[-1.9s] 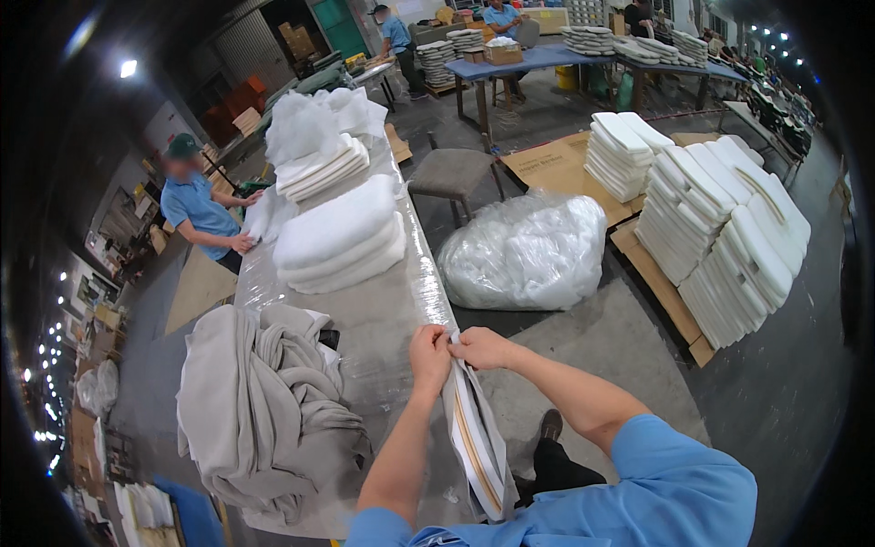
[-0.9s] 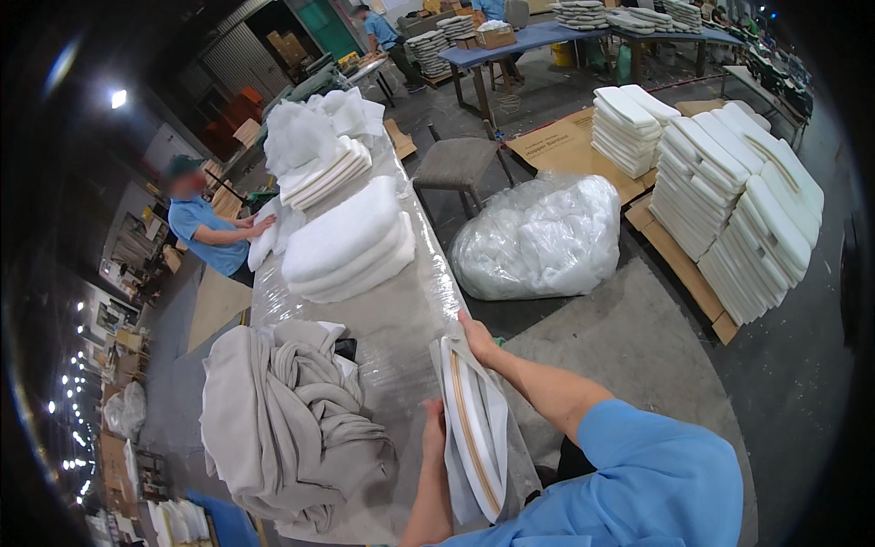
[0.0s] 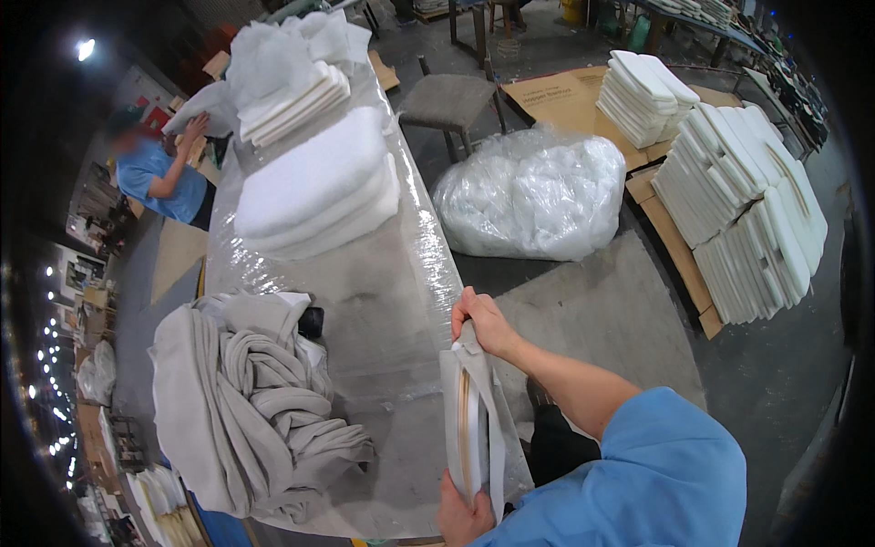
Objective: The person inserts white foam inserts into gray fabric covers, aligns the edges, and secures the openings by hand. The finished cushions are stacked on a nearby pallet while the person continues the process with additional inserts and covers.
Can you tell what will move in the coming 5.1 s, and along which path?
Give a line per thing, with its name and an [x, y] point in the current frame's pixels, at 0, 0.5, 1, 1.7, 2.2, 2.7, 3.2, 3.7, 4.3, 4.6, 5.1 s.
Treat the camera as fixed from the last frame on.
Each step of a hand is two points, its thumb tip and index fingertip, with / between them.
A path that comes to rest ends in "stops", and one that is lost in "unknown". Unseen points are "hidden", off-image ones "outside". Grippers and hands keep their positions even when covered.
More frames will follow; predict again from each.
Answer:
gray fabric-covered foam cushion: [474, 424] [470, 426] [462, 432] [485, 435] [464, 422] [468, 426] [476, 431] [475, 423] [463, 420] [454, 426] [452, 425]
left hand: [480, 496]/[447, 480] [474, 497]/[439, 484] [464, 469]/[428, 445] [449, 322]/[446, 317] [442, 259]/[446, 267] [432, 280]/[438, 269] [447, 307]/[460, 305] [449, 300]/[465, 302] [433, 318]/[454, 313] [421, 362]/[440, 352] [411, 387]/[429, 372]
right hand: [463, 289]/[457, 334] [470, 304]/[460, 335] [449, 309]/[435, 307] [466, 346]/[475, 331] [471, 275]/[451, 288] [469, 263]/[456, 264] [416, 315]/[419, 281] [452, 276]/[436, 273] [469, 268]/[443, 313] [450, 260]/[427, 308] [460, 286]/[439, 315]

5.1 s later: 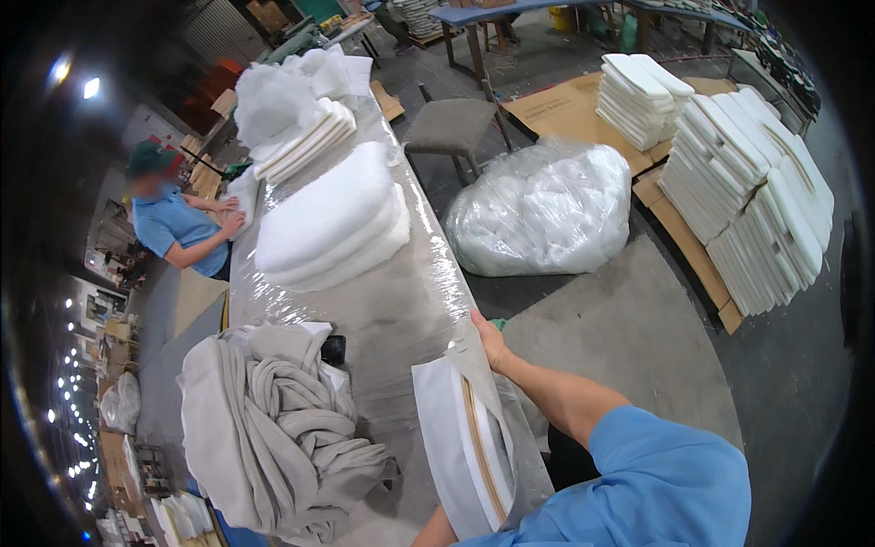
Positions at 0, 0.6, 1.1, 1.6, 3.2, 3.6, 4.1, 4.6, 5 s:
gray fabric-covered foam cushion: [472, 438] [435, 531] [438, 518] [442, 514] [479, 460] [467, 449] [468, 449] [474, 457] [473, 459]
left hand: [430, 402]/[448, 388] [435, 510]/[381, 462] outside outside [445, 452]/[418, 430] [371, 383]/[376, 386] [384, 386]/[383, 388] [392, 396]/[391, 389] [405, 410]/[407, 405]
right hand: [474, 304]/[456, 332] [364, 484]/[368, 469] [458, 426]/[457, 420] [481, 374]/[471, 386] [409, 400]/[395, 373] [402, 396]/[389, 372] [381, 382]/[378, 377] [401, 383]/[396, 382] [418, 393]/[409, 392]

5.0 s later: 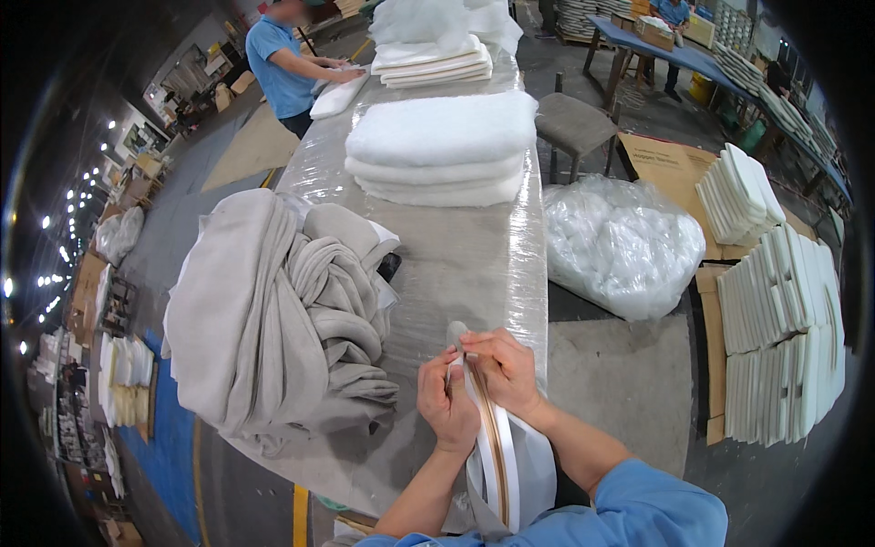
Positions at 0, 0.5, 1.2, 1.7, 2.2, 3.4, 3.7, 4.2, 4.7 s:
gray fabric-covered foam cushion: [500, 444] [504, 410] [477, 450] [497, 510] [510, 506] [481, 495] [492, 444] [445, 526] [456, 499]
left hand: [455, 364]/[458, 360] [491, 426]/[485, 397] [392, 505]/[376, 467] outside/[445, 517] [474, 470]/[464, 470] [409, 520]/[419, 518] [429, 500]/[402, 475] [369, 485]/[410, 480] [438, 484]/[436, 483]
right hand: [473, 353]/[467, 348] [508, 294]/[494, 289] [595, 363]/[564, 369] [547, 451]/[555, 451] [528, 437]/[530, 432] [580, 450]/[573, 449] [601, 385]/[588, 361] [514, 534]/[477, 521] [459, 500]/[443, 477]

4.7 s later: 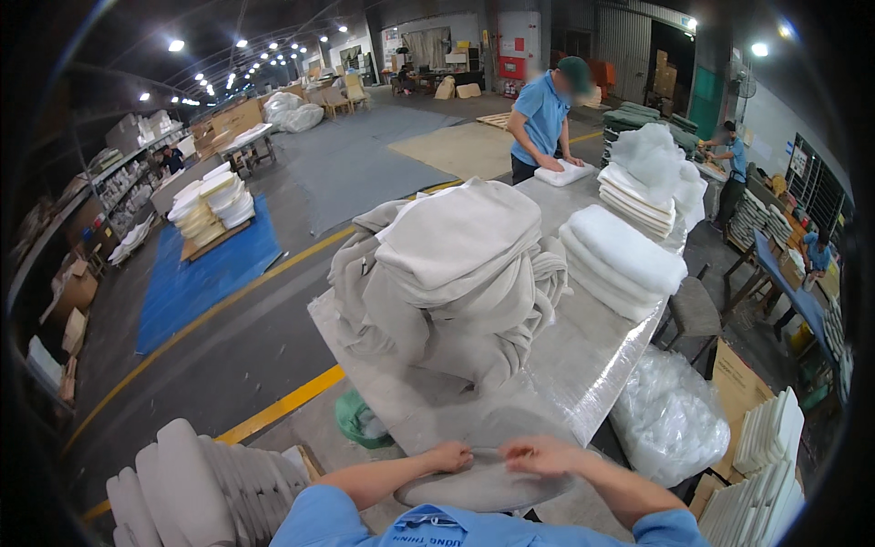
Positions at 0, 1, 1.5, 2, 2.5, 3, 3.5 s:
gray fabric-covered foam cushion: [485, 476] [494, 478] [499, 473] [497, 468] [460, 472] [284, 531] outside
left hand: [476, 460]/[469, 460] [472, 441]/[472, 432] [448, 466]/[452, 463] [418, 474]/[402, 484] [397, 523]/[401, 513] outside outside
right hand: [506, 468]/[499, 450] [510, 446]/[507, 432] [538, 461]/[544, 451] [576, 430]/[583, 428] [535, 399]/[524, 385] [328, 441]/[314, 426] [199, 473]/[188, 449]

